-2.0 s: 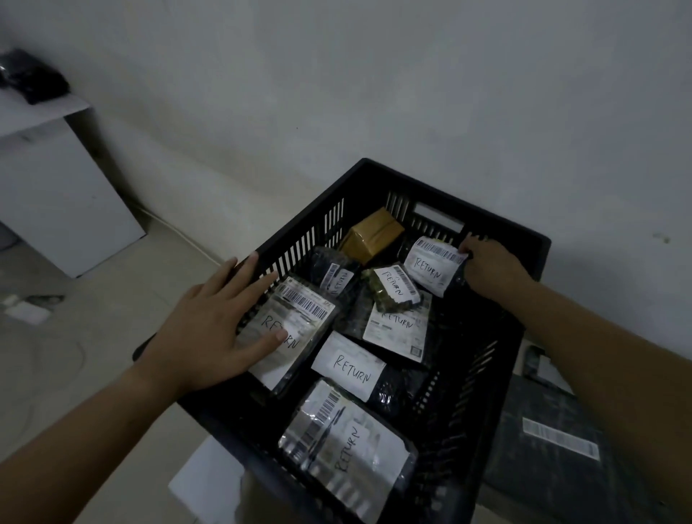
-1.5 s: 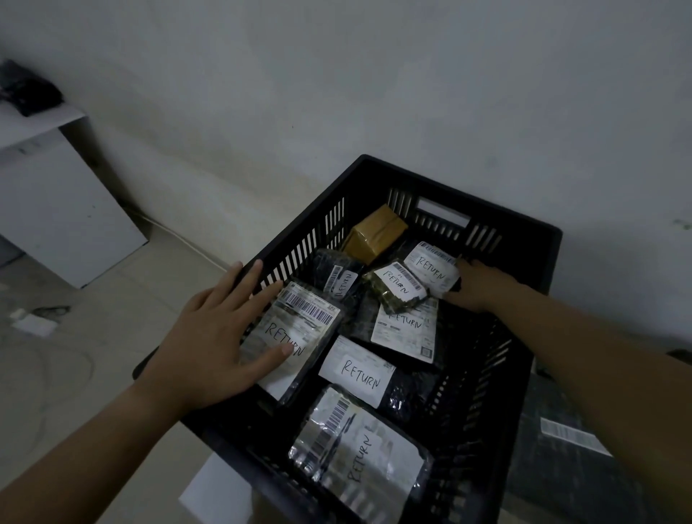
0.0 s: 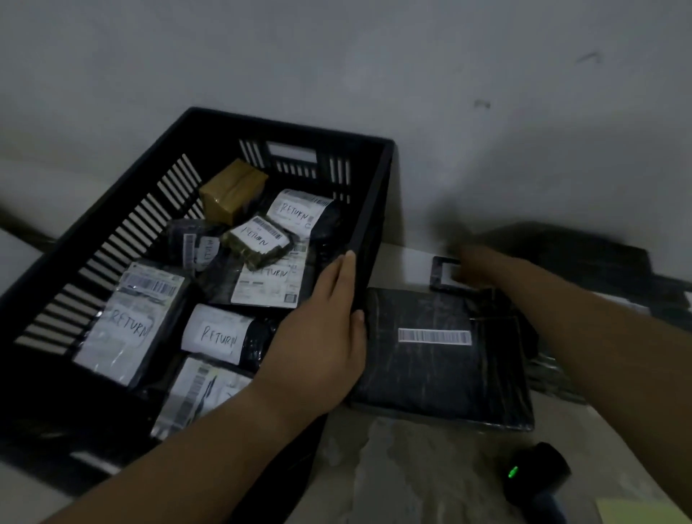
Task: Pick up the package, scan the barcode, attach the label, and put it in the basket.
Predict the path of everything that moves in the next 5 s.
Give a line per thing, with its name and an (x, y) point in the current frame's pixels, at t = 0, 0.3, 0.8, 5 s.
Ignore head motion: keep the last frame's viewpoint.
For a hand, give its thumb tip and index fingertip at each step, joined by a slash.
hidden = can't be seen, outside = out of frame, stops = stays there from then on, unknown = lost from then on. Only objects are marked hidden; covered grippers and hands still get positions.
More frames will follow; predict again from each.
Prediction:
left hand: (364, 310)/(351, 244) (379, 315)/(349, 244) (376, 309)/(349, 242) unknown
right hand: (453, 272)/(454, 249) (451, 281)/(451, 257) (466, 253)/(473, 246) unknown

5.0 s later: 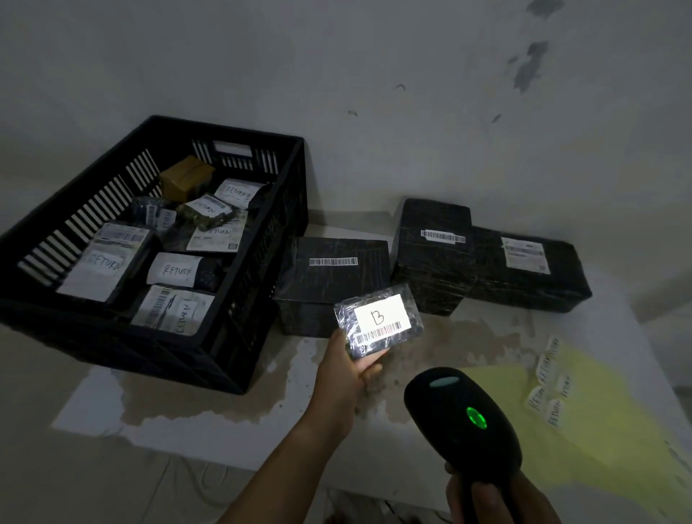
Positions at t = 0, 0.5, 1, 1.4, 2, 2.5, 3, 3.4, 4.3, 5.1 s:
small flat black packet marked B: hidden hidden hidden (372, 350) (397, 367) (476, 379) (511, 384) (514, 376) (524, 383) (568, 374)
black handheld barcode scanner: hidden hidden hidden (429, 364) (425, 382) (437, 370) stops
white RETURN sticker: (555, 413) (555, 413) (555, 413) (555, 413) (555, 413) (555, 413) (555, 413) (555, 413) (584, 414) (583, 363)

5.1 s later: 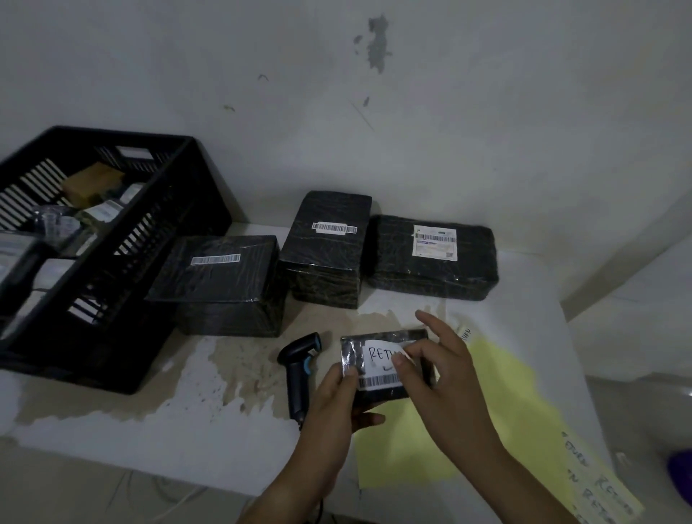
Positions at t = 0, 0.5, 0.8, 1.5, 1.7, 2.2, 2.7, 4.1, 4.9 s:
small flat black packet marked B: (386, 365) (385, 359) (388, 360) (394, 362) (391, 364) (386, 371) (375, 371) (44, 232) (92, 273)
white RETURN sticker: (386, 353) (381, 349) (385, 348) (394, 352) (390, 353) (382, 360) (374, 360) (36, 226) (92, 265)
left hand: (351, 365)/(370, 357) (349, 355)/(370, 343) (365, 343)/(375, 338) (373, 341)/(384, 341) (377, 343)/(384, 343) (377, 351)/(383, 351) (341, 349)/(364, 352) outside outside
right hand: (396, 356)/(400, 370) (387, 351)/(395, 360) (389, 354)/(402, 363) (410, 335)/(416, 318) (400, 343)/(413, 326) (393, 351)/(407, 340) (400, 346)/(395, 342) (33, 235)/(18, 218) (95, 272)/(83, 262)

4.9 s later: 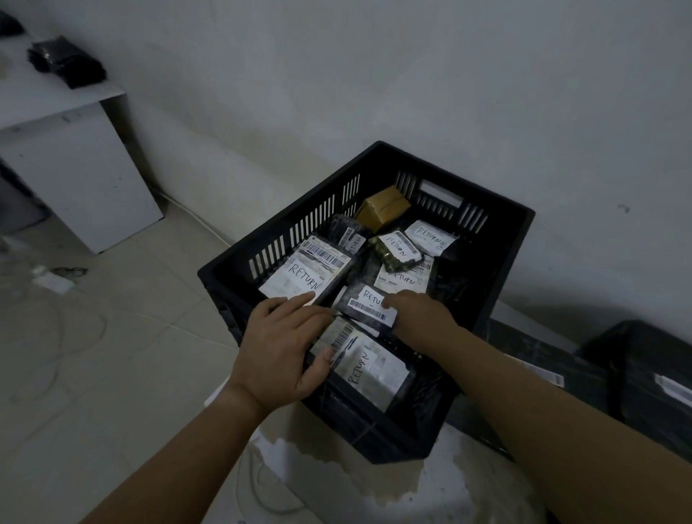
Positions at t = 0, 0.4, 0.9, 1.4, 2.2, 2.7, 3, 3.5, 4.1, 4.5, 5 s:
black wrapped box with barcode strip: (530, 384) (530, 384) (530, 384) (527, 392) (521, 434) (552, 469) outside outside outside outside (590, 521)
left hand: (328, 343)/(329, 324) (328, 343)/(327, 325) (429, 369)/(440, 329) (493, 393)/(457, 343) (500, 479)/(461, 402) (528, 521)/(497, 455) outside outside outside outside outside/(525, 482)
right hand: (400, 323)/(383, 302) (393, 317)/(385, 285) (540, 481)/(554, 427) (573, 455)/(596, 431) outside outside outside outside outside outside outside

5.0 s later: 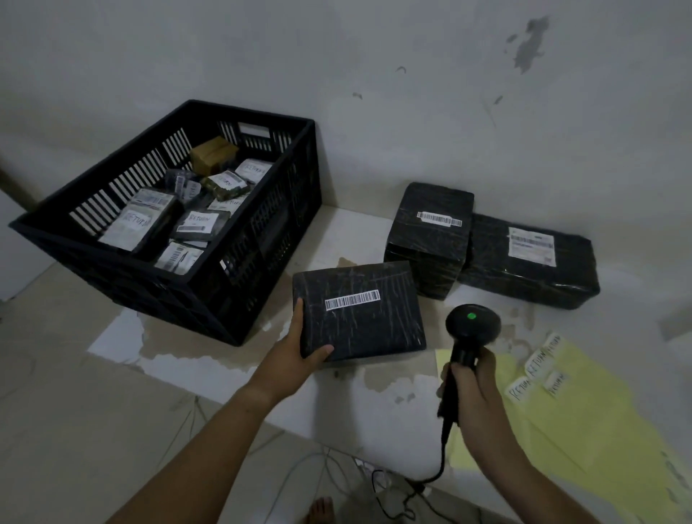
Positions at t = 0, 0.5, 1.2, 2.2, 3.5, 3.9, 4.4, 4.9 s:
black handheld barcode scanner: (466, 349) (424, 329) stops
black wrapped box with barcode strip: (358, 310) (347, 312) stops
white RETURN sticker: (555, 382) (555, 382) (555, 382) (555, 382) (532, 386) (404, 355) (349, 330) (347, 328)
left hand: (331, 343)/(296, 294) (320, 334)/(291, 287) (321, 335)/(296, 288) (470, 443)/(486, 406) (527, 396)/(510, 397) (385, 356)/(387, 367) (339, 329)/(337, 341) (332, 324)/(329, 329)
right hand: (449, 363)/(450, 356) (411, 353)/(422, 337) (426, 372)/(439, 340) (565, 391)/(566, 373) (548, 383)/(535, 380) (408, 362)/(405, 354) (357, 326)/(357, 334) (359, 329)/(366, 327)

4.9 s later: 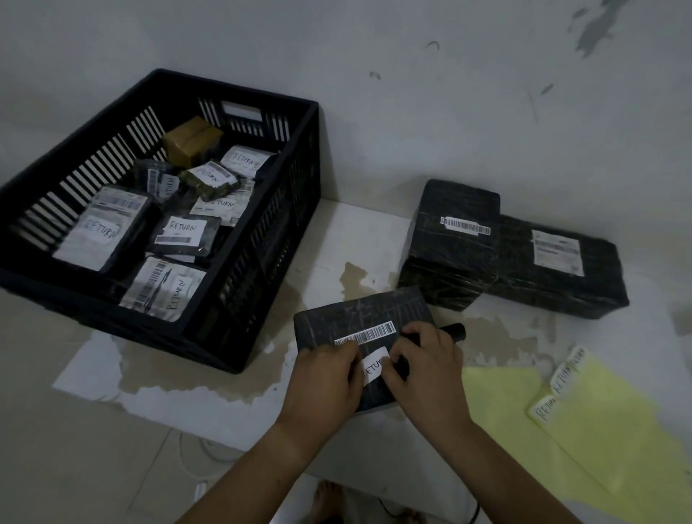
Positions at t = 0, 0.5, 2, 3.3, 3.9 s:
black wrapped box with barcode strip: (368, 345) (368, 345) (368, 345) (368, 350) (418, 235)
white RETURN sticker: (374, 365) (374, 366) (373, 371) (373, 369) (415, 261)
left hand: (357, 363)/(354, 370) (360, 361)/(356, 368) (357, 363)/(355, 366) (308, 360)/(283, 339) (352, 264)/(326, 235)
right hand: (387, 366)/(397, 366) (383, 356)/(387, 365) (390, 369)/(398, 374) (437, 351)/(453, 325) (499, 284)/(499, 271)

